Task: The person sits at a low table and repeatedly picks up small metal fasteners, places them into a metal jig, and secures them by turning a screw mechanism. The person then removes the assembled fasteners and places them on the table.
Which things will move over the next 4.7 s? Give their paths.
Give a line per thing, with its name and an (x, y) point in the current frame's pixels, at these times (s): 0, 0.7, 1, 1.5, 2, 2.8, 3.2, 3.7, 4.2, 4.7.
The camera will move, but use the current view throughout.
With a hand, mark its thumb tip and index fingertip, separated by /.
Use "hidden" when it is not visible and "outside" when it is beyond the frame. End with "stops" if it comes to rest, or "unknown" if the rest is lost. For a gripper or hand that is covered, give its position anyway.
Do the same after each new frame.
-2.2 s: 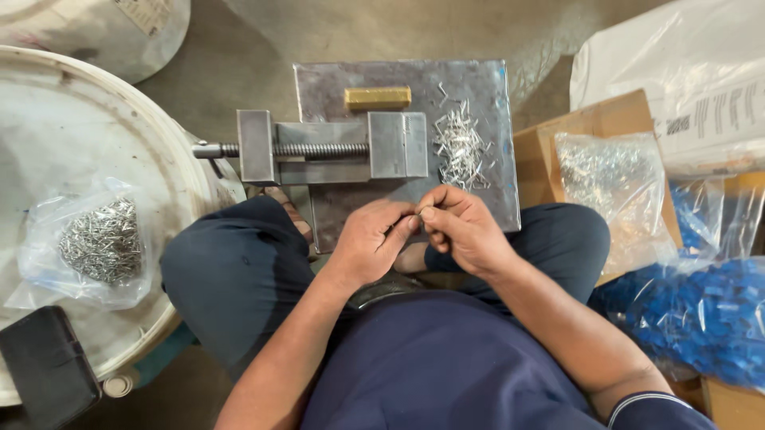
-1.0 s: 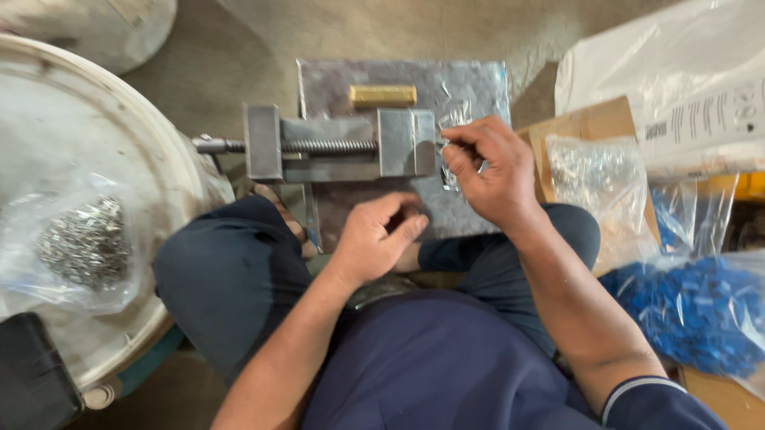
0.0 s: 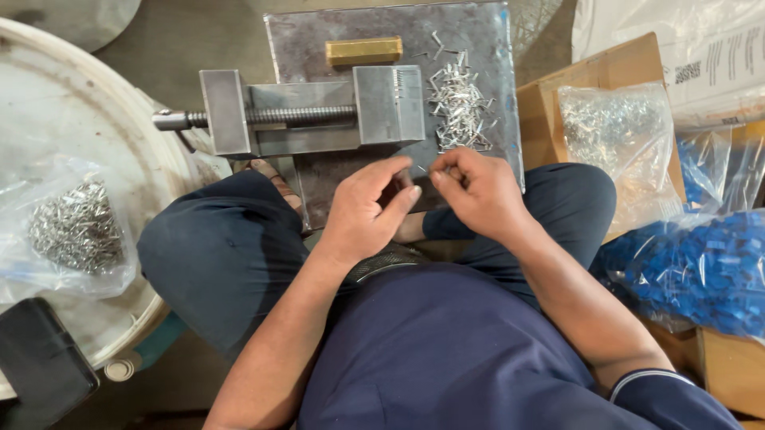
small bent metal pin: (423, 170) (418, 180) (426, 106) (402, 91) hidden hidden hidden hidden hidden hidden
small bent metal pin: hidden hidden hidden hidden (465, 158) (415, 192) (419, 177) (407, 88) stops
left hand: (413, 192)/(408, 167) (413, 184)/(412, 184) (415, 184)/(410, 166) (423, 187)/(417, 169) (413, 195)/(408, 177) (412, 196)/(408, 176) (413, 184)/(415, 185) (420, 185)/(415, 165) stops
right hand: (436, 174)/(437, 169) (426, 187)/(426, 178) (432, 113)/(436, 104) (415, 90)/(414, 80) (467, 161)/(468, 148) (431, 188)/(428, 193) (427, 180)/(428, 171) (418, 88)/(424, 81) stops

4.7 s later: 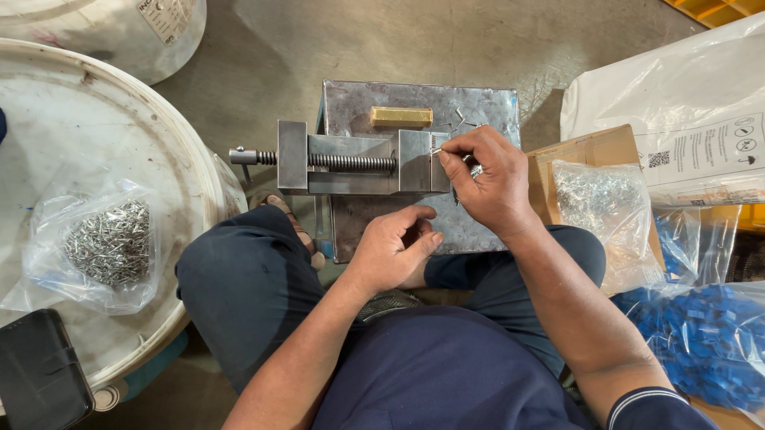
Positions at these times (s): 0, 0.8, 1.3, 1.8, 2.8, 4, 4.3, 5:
small bent metal pin: hidden hidden hidden hidden hidden (458, 230) (441, 229) (440, 166)
left hand: (441, 238)/(435, 216) (441, 240)/(436, 217) (442, 242)/(437, 216) (442, 242)/(437, 216) outside (454, 244)/(446, 226) (444, 238)/(438, 237) (435, 232)/(427, 218)
right hand: (444, 153)/(447, 148) (445, 155)/(449, 150) (448, 154)/(452, 149) (450, 156)/(453, 151) (500, 225)/(501, 217) (464, 222)/(467, 218) (449, 228)/(452, 224) (455, 168)/(457, 162)

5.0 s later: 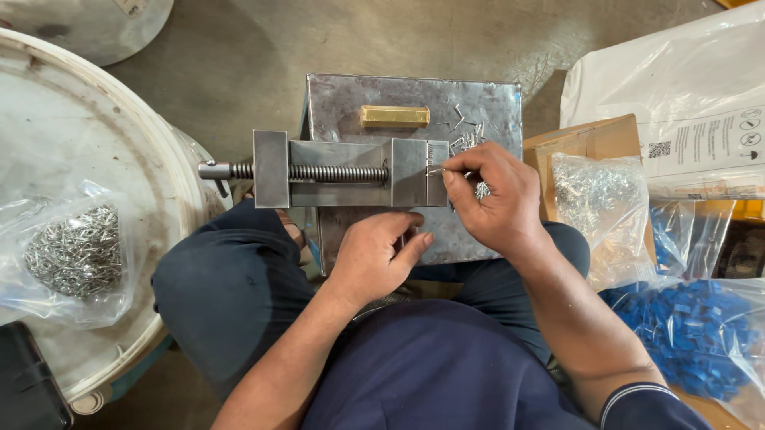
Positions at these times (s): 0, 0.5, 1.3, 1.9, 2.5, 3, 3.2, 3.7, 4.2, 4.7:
small bent metal pin: hidden hidden hidden hidden (469, 224) (428, 228) (430, 220) (433, 163) (434, 163) hidden
left hand: (428, 238)/(421, 221) (432, 239)/(425, 218) (431, 240)/(425, 217) (423, 243)/(414, 223) (429, 247)/(422, 222) (423, 234)/(415, 239) (424, 230)/(423, 238) (434, 238)/(427, 222) (434, 239)/(426, 221) (427, 241)/(421, 228)
right hand: (451, 172)/(454, 165) (448, 176)/(448, 171) (443, 170)/(442, 161) (483, 232)/(485, 223) (474, 231)/(475, 228) (438, 229)/(436, 226) (442, 218)/(446, 212) (444, 165)/(449, 159) (448, 168)/(448, 157) (473, 223)/(476, 216)

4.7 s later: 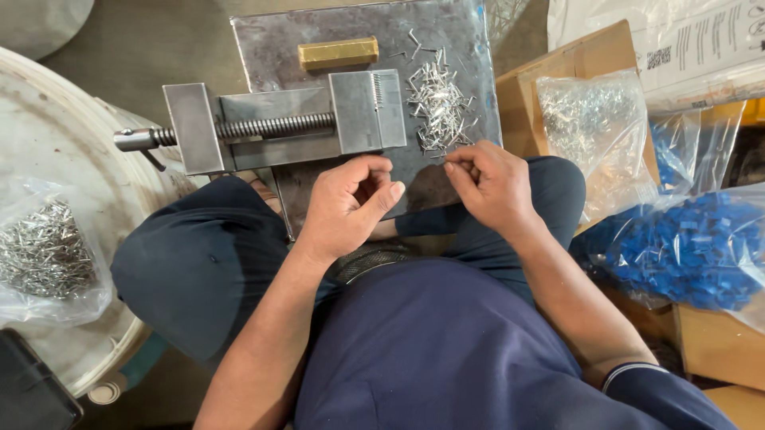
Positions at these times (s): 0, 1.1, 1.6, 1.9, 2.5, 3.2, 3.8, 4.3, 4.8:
small bent metal pin: (439, 156) (405, 168) (404, 169) (404, 168) (394, 96) (390, 99) hidden hidden hidden
left hand: (399, 187)/(392, 175) (408, 179)/(400, 163) (400, 177)/(394, 178) (398, 175)/(394, 177) (403, 177)/(396, 163) (407, 178)/(398, 162) (378, 164)/(375, 169) (381, 168)/(374, 173) (400, 184)/(397, 195)
right hand: (451, 163)/(453, 154) (419, 167)/(420, 161) (413, 176)/(410, 167) (412, 174)/(413, 166) (405, 95)/(406, 86) (396, 97)/(395, 90) (416, 171)/(417, 165) (395, 202)/(401, 195) (406, 190)/(413, 181)

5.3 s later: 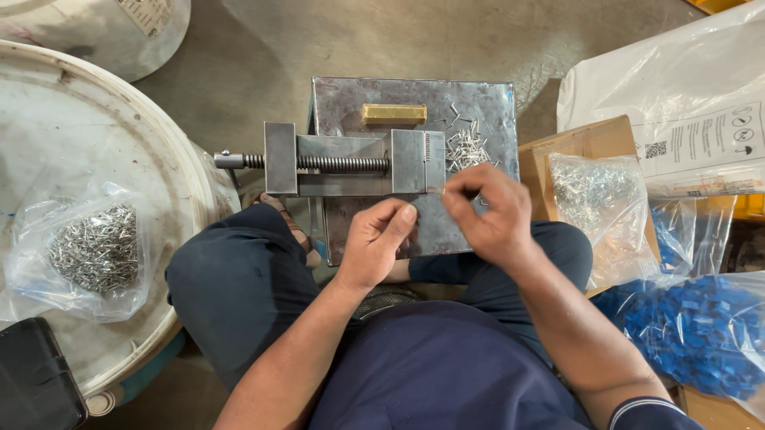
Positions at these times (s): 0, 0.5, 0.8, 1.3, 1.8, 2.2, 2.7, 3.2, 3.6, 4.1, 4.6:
small bent metal pin: (439, 191) (431, 160) (433, 158) (432, 156) (432, 160) (426, 159) (431, 156) hidden hidden hidden hidden
left hand: (412, 214)/(421, 225) (419, 212)/(416, 219) (421, 213)/(416, 220) (421, 215)/(416, 220) (423, 215)/(418, 220) (425, 216)/(419, 219) (424, 214)/(417, 217) (423, 231)/(413, 228) (419, 233)/(411, 227) (429, 234)/(421, 225) (440, 236)/(434, 213)
right hand: (445, 194)/(448, 190) (438, 162)/(444, 159) (440, 160)/(447, 156) (438, 159)/(444, 155) (439, 162)/(444, 156) (438, 159)/(439, 153) (442, 163)/(443, 153) (460, 220)/(461, 204) (455, 226)/(453, 213) (448, 224)/(450, 220) (465, 219)/(461, 222)

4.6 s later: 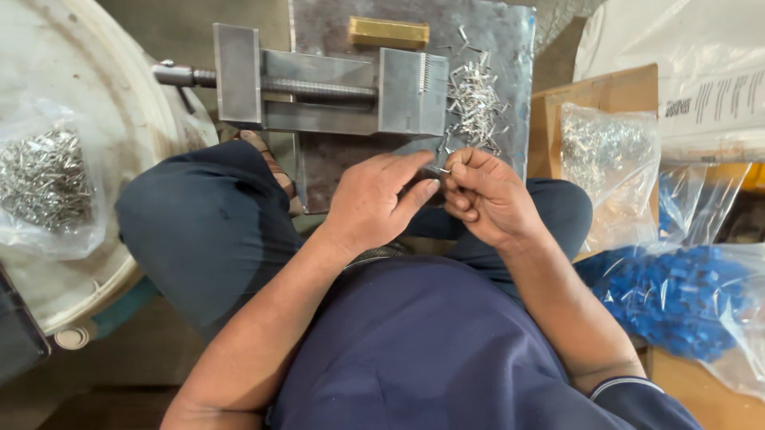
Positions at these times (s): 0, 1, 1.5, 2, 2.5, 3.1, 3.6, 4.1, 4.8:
small bent metal pin: (443, 171) (424, 111) (420, 114) (420, 114) (420, 114) (420, 114) hidden hidden hidden
small bent metal pin: hidden hidden (443, 171) (436, 173) (427, 177) (439, 145) (422, 109) stops
left hand: (433, 185)/(428, 158) (417, 165)/(412, 159) (416, 173)/(409, 163) (415, 176)/(412, 163) (423, 185)/(419, 181) (420, 179)/(417, 176) (426, 184)/(421, 167) (416, 185)/(414, 172) (419, 188)/(418, 166)
right hand: (462, 168)/(458, 172) (441, 119)/(440, 106) (453, 181)/(454, 173) (440, 181)/(442, 177) (441, 175)/(436, 176) (443, 149)/(448, 142) (439, 111)/(439, 100) (469, 169)/(471, 158) (454, 172)/(457, 169)

